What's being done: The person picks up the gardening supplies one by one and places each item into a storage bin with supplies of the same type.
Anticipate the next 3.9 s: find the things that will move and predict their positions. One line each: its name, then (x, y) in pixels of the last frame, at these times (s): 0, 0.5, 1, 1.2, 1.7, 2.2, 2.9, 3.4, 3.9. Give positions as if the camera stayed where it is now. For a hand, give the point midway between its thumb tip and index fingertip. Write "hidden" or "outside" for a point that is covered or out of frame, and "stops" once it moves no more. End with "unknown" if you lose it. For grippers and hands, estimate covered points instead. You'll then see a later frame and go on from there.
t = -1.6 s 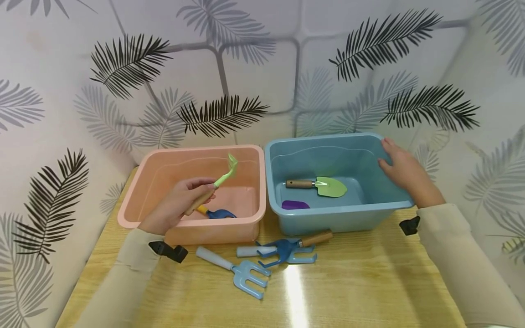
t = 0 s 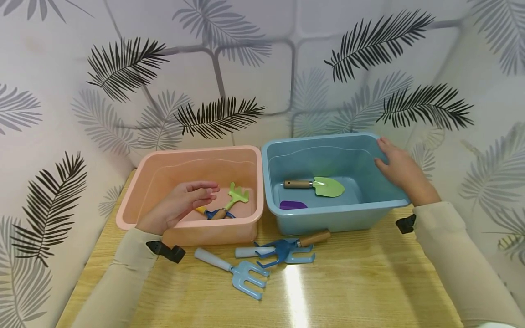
left hand: (220, 187) (220, 186) (221, 184) (221, 185) (233, 223) (233, 254) (230, 260) (234, 261) (234, 262)

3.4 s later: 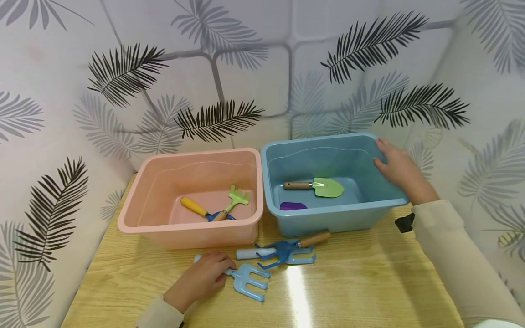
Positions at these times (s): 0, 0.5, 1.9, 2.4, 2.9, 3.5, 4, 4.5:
light blue hand rake with pale handle: (232, 272) (233, 274) (222, 258) (195, 218) (180, 172) (195, 157) (203, 169) (206, 177)
left hand: (234, 263) (234, 264) (226, 251) (201, 216) (187, 176) (202, 159) (209, 171) (210, 179)

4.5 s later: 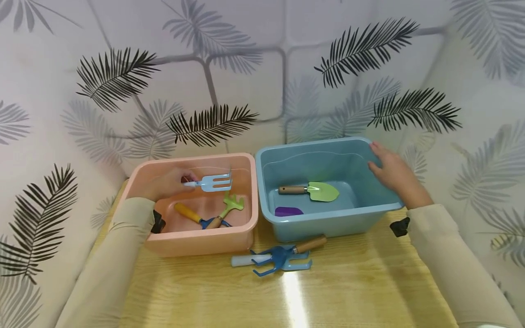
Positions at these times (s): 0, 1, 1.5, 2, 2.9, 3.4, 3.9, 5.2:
light blue hand rake with pale handle: (199, 184) (205, 203) (209, 220) stops
left hand: (204, 184) (206, 192) (207, 189) (208, 186) (214, 167) (229, 176) (249, 206) (297, 246)

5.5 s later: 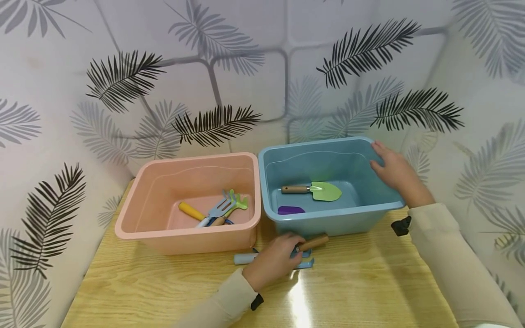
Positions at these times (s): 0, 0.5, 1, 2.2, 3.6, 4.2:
dark blue hand rake with wooden handle: (294, 250) (296, 251) (297, 253) (280, 240) (206, 170) (202, 182)
left hand: (302, 241) (307, 242) (307, 246) (291, 223) (207, 153) (206, 164)

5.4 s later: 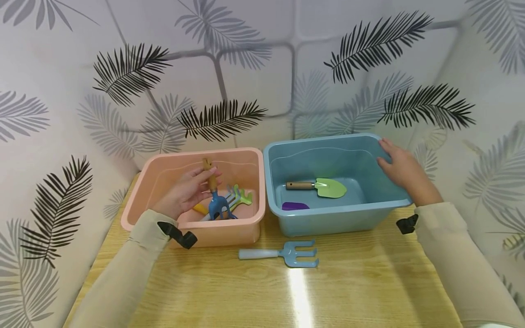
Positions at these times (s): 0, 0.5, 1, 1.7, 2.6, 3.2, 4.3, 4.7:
dark blue hand rake with wooden handle: (214, 191) (233, 194) (244, 190) stops
left hand: (222, 169) (221, 168) (222, 168) (231, 171) (262, 201) (282, 250) (279, 247) (279, 246)

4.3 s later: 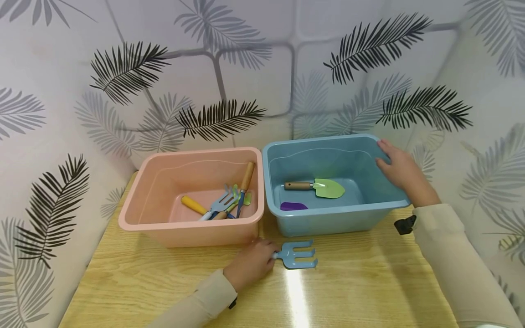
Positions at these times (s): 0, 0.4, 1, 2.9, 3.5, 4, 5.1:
light blue hand rake with pale handle: (277, 255) (277, 255) (279, 256) (258, 213) (230, 168) (208, 150) (212, 171)
left hand: (277, 248) (277, 247) (279, 249) (260, 212) (235, 170) (216, 153) (221, 171)

